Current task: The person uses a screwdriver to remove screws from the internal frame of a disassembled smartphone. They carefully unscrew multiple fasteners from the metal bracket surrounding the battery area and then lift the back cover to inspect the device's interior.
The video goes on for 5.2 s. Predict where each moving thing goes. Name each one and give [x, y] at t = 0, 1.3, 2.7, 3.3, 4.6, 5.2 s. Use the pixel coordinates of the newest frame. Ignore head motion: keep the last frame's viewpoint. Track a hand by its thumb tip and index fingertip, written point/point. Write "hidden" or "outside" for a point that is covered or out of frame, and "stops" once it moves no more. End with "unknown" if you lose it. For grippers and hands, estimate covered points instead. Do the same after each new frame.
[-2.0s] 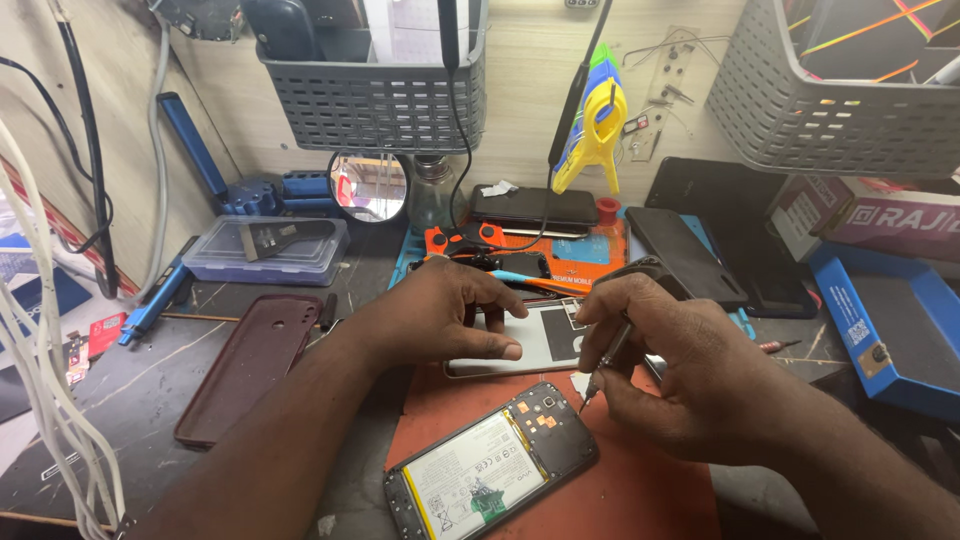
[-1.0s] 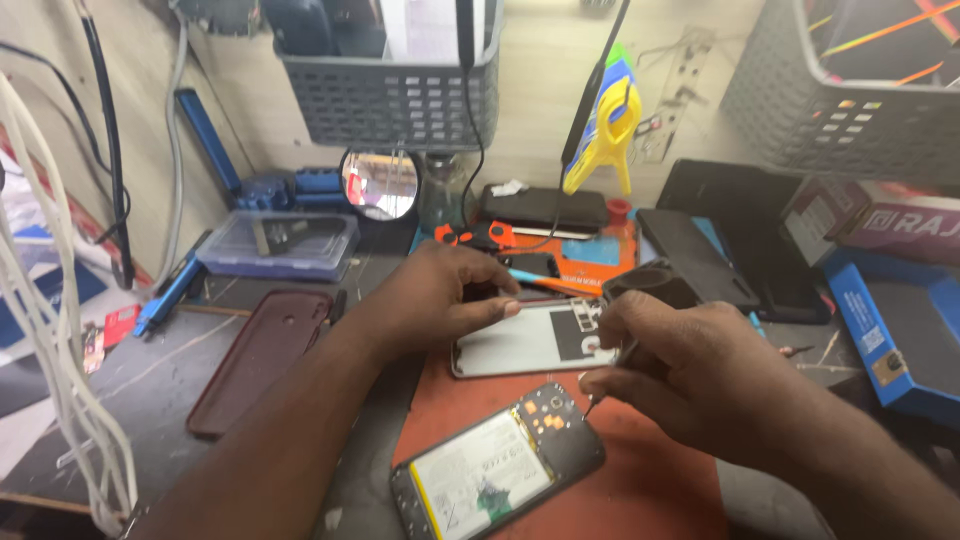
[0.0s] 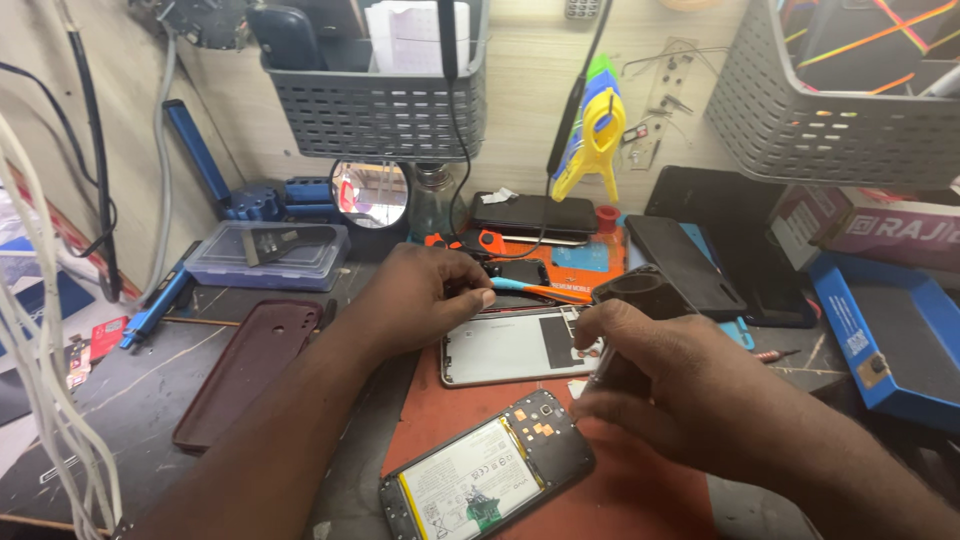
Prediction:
silver precision screwdriver: [602, 368] [571, 308] [623, 266] stops
gold phone back cover: [522, 347] [536, 346] [542, 349] [542, 350] [538, 467] [542, 483]
small SIM card tray: [570, 320] [570, 320] [570, 320] [571, 300] [603, 309] [603, 309]
left hand: [487, 300]/[482, 289] [486, 339]/[488, 313] [484, 383]/[502, 319] [488, 385]/[499, 324] outside/[466, 463] outside/[486, 408]
right hand: [584, 407]/[579, 343] [600, 317]/[586, 292] [574, 360]/[586, 279] [578, 315]/[586, 286] [587, 492]/[598, 451] [607, 525]/[536, 374]

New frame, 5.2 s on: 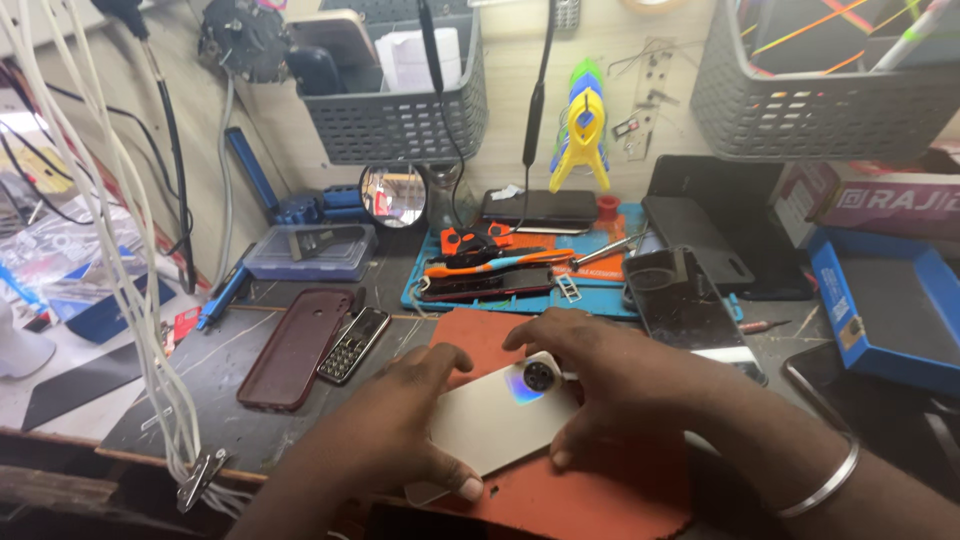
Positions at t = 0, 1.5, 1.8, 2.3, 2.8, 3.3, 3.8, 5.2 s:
gold phone back cover: [492, 422] [489, 349] [501, 341] [480, 329] [486, 337] [470, 317] [452, 312] [500, 364]
opened smartphone body: hidden [496, 352] [507, 344] [481, 333] [483, 342] [465, 321] [454, 316] [506, 366]
left hand: [476, 491]/[467, 374] [461, 343]/[458, 357] [444, 331]/[485, 347] [431, 322]/[479, 330] [437, 320]/[488, 324] [423, 318]/[467, 312] [408, 320]/[451, 316] [443, 332]/[490, 339]
right hand: [556, 463]/[504, 342] [559, 320]/[559, 327] [542, 313]/[552, 350] [507, 351]/[531, 390] [519, 328]/[526, 366] [500, 406]/[512, 420] [495, 402]/[514, 419] [525, 319]/[541, 360]

